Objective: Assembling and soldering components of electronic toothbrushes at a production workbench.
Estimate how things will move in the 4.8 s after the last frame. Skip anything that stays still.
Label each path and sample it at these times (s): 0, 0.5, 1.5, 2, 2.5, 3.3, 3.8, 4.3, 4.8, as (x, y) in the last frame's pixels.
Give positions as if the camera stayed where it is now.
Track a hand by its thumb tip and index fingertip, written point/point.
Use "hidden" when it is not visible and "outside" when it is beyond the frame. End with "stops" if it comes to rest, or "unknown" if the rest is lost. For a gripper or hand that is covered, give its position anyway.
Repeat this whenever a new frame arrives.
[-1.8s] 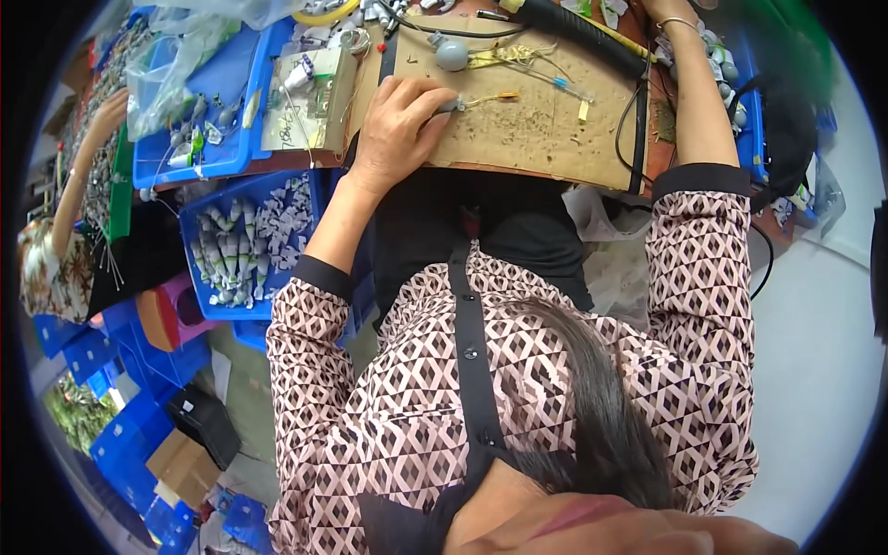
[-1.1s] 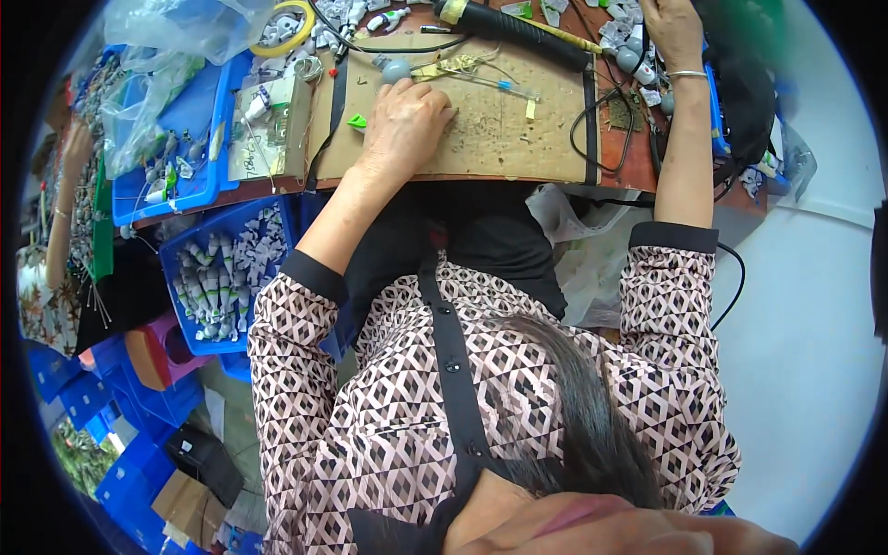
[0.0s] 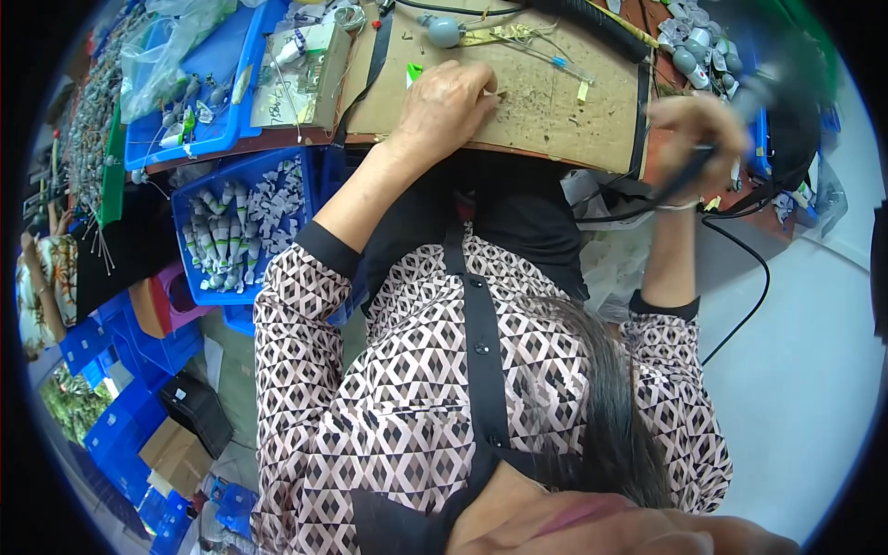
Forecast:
grey and black soldering iron: (721, 132) (556, 99) (543, 87) (582, 168) (549, 160) (566, 153) (571, 148) (571, 48) (573, 162)
left hand: (496, 104)/(487, 94) (495, 94)/(484, 89) (476, 104)/(490, 82) (471, 97)/(497, 78) (472, 101)/(493, 81) (471, 97)/(496, 76) (472, 100)/(493, 81) (428, 65)/(444, 43) (459, 86)/(488, 70)
right hand: (689, 107)/(691, 98) (535, 131)/(520, 119) (533, 125)/(511, 105) (566, 216)/(581, 171) (559, 188)/(555, 167) (569, 185)/(574, 160) (569, 183)/(579, 157) (535, 103)/(544, 69) (568, 196)/(582, 171)

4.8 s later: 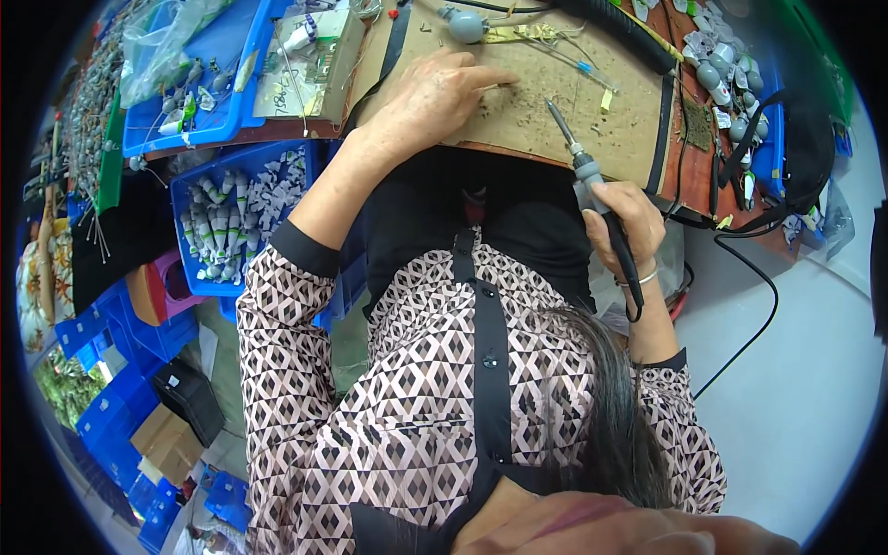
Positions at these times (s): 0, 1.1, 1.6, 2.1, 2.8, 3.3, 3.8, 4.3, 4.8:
grey and black soldering iron: (588, 172) (549, 152) (550, 150) (550, 149) (547, 152) (545, 141) (562, 152) (549, 154) (547, 150)
right hand: (580, 208)/(597, 182) (555, 181)/(555, 162) (554, 182)/(552, 161) (557, 183)/(551, 164) (566, 186)/(552, 163) (571, 180)/(540, 155) (587, 190)/(559, 167) (575, 195)/(547, 168) (575, 192)/(547, 166)

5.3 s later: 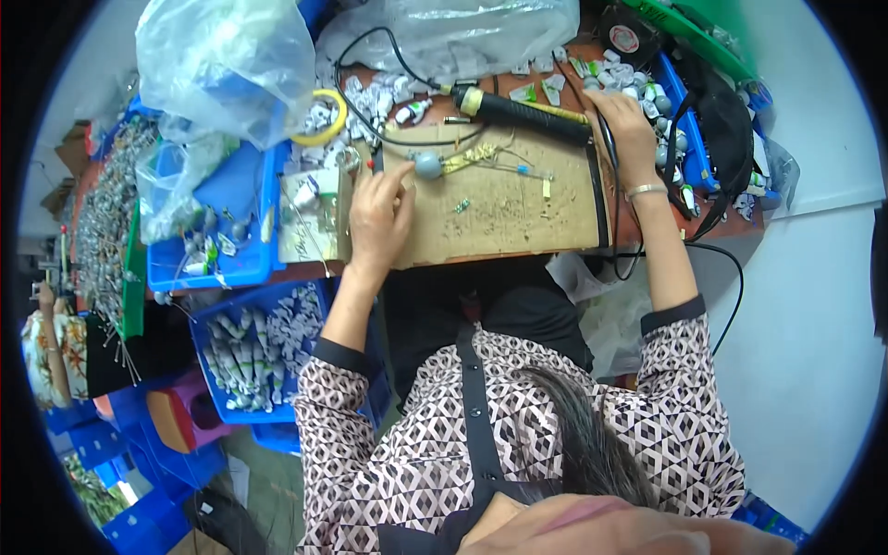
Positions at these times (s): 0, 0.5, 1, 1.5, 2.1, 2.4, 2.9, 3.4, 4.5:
grey toothbrush component with green end: hidden (413, 209) (411, 212) (413, 209) (411, 208) (400, 204) (411, 199) (404, 201) (389, 194)
round grey component with metal rod: (427, 165) (427, 165) (427, 165) (427, 165) (465, 150) (472, 163) stops
left hand: (408, 192)/(412, 165) (427, 214)/(417, 189) (418, 214)/(413, 202) (421, 212)/(415, 197) (413, 212)/(413, 195) (406, 208)/(404, 192) (418, 199)/(420, 182) (414, 196)/(415, 186) (473, 182)/(478, 145)
right hand: (591, 115)/(588, 93) (543, 97)/(531, 83) (584, 123)/(588, 117) (489, 148)/(471, 124) (467, 161)/(462, 135) (480, 177)/(484, 145) (558, 121)/(562, 118) (572, 60)/(580, 54) (515, 171)/(514, 155)

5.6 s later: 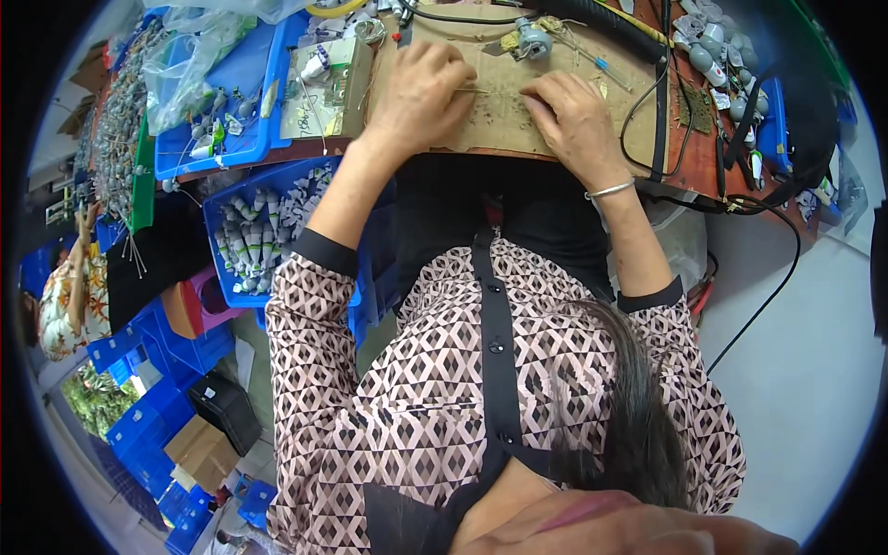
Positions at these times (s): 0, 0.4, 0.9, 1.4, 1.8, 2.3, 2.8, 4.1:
round grey component with metal rod: (533, 42) (533, 42) (533, 42) (533, 42) (533, 42) (530, 47) (494, 54) (478, 55)
yellow taped wire bundle with blue connector: (556, 28) (556, 28) (556, 28) (556, 28) (556, 28) (558, 26) (559, 24) (538, 26)
left hand: (465, 85)/(471, 72) (463, 87)/(459, 83) (484, 89)/(471, 86) (472, 82)/(465, 79) (479, 94)/(474, 91) (476, 98)/(474, 91) (496, 112)/(499, 106) (494, 112)/(498, 107)
right hand: (530, 101)/(532, 91) (501, 87)/(507, 79) (497, 80)/(499, 76) (490, 76)/(493, 71) (512, 75)/(517, 65) (534, 60)/(518, 24) (515, 68)/(502, 34) (557, 81)/(564, 68)

